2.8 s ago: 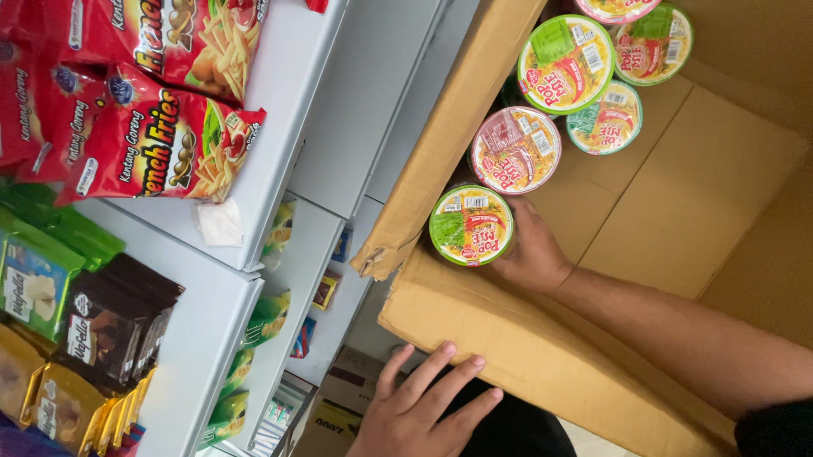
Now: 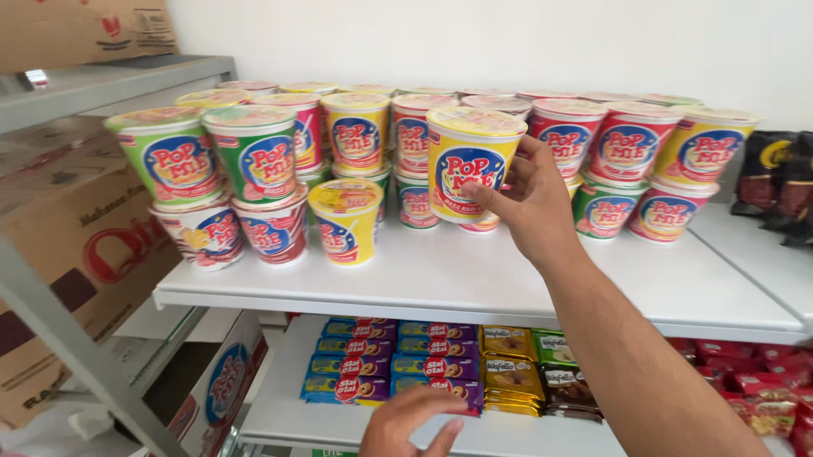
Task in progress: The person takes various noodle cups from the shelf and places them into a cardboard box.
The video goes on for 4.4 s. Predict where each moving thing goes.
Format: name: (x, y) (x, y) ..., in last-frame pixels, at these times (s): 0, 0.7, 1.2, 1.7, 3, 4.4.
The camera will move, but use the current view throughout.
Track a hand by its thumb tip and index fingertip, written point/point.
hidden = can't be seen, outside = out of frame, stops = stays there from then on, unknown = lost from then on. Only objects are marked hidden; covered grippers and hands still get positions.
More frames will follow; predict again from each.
bright yellow Pop Mie cup: (471, 165) (590, 187) (592, 188) outside outside outside
left hand: (474, 408)/(479, 388) (563, 176)/(527, 165) (558, 184)/(525, 170) (713, 437)/(705, 415) outside outside
right hand: (464, 187)/(503, 138) (555, 198)/(577, 158) (559, 205)/(581, 162) outside outside outside

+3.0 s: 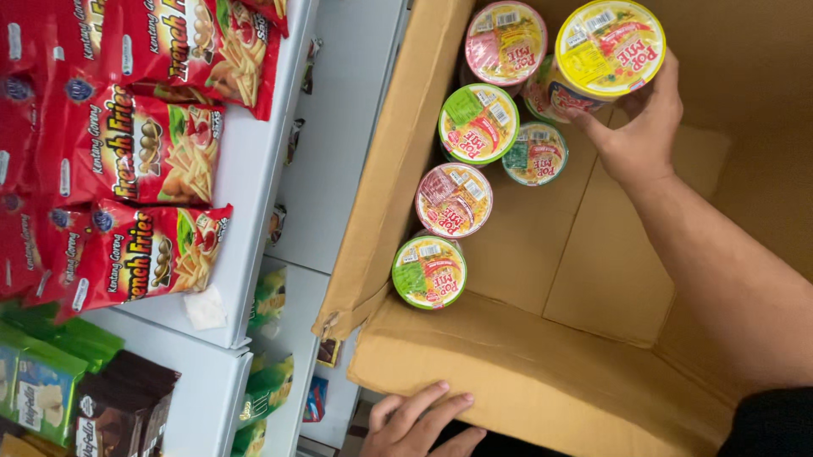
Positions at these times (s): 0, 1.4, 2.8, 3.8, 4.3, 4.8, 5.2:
bright yellow Pop Mie cup: (605, 58) (584, 66) hidden hidden hidden hidden (577, 68)
left hand: (476, 424)/(480, 418) (473, 450)/(449, 423) outside unknown
right hand: (567, 104)/(637, 40) (553, 111)/(619, 53) outside unknown

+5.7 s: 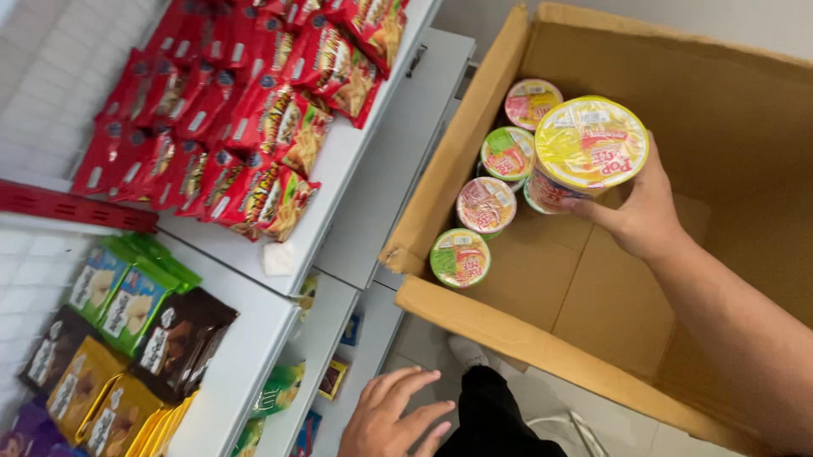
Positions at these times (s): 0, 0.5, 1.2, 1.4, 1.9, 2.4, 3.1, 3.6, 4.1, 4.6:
pale yellow Pop Mie cup: (584, 154) (588, 173) (568, 181) (569, 180) (570, 176) hidden hidden hidden hidden hidden
left hand: (443, 417)/(452, 403) (491, 395)/(492, 376) (487, 394)/(489, 372) (485, 393)/(489, 371) (479, 385)/(492, 375) (377, 448)/(397, 417) unknown
right hand: (563, 204)/(605, 129) (563, 204)/(610, 164) (546, 210)/(588, 173) (547, 208)/(589, 171) (549, 215)/(599, 166) (466, 201)/(480, 155) unknown

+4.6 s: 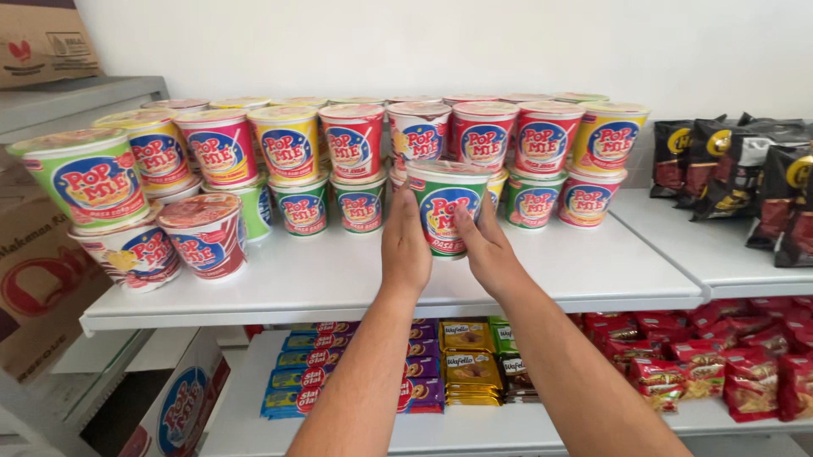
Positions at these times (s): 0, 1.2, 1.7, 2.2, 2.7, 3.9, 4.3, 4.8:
dark green Pop Mie cup: (447, 208) (681, 337) outside outside outside outside outside outside
left hand: (412, 188)/(424, 173) (580, 376)/(584, 333) outside outside outside outside outside outside
right hand: (444, 210)/(465, 174) (667, 393)/(696, 302) outside outside outside outside outside outside

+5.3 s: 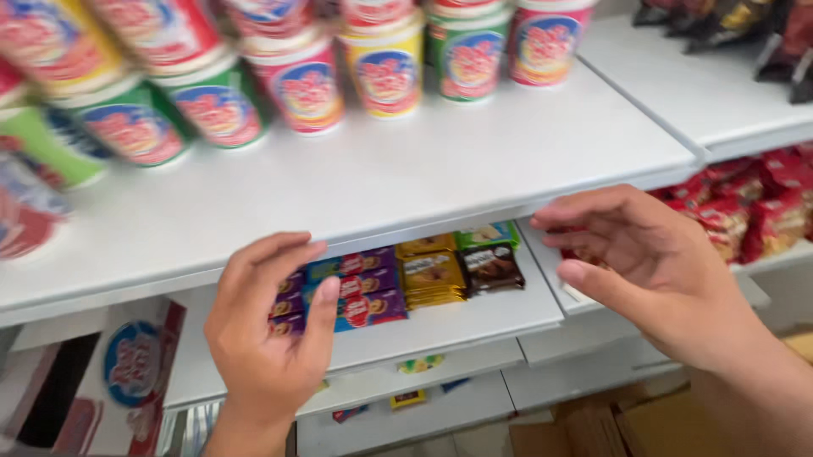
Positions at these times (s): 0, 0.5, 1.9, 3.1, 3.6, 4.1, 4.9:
maroon Pop Mie cup: (20, 209) (20, 209) (315, 81) (666, 266) outside outside outside
left hand: (326, 280)/(320, 254) outside (202, 72)/(206, 11) (572, 300)/(569, 237) (734, 455)/(746, 441) outside outside
right hand: (568, 264)/(557, 220) (24, 239)/(70, 153) (344, 54)/(355, 45) (656, 343)/(709, 215) outside outside outside

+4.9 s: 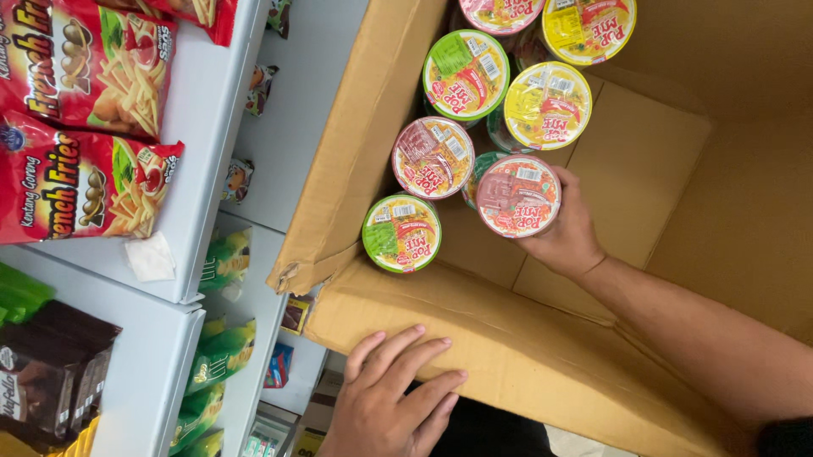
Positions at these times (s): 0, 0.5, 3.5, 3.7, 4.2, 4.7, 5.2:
left hand: (452, 392)/(460, 381) (451, 391)/(460, 379) outside unknown

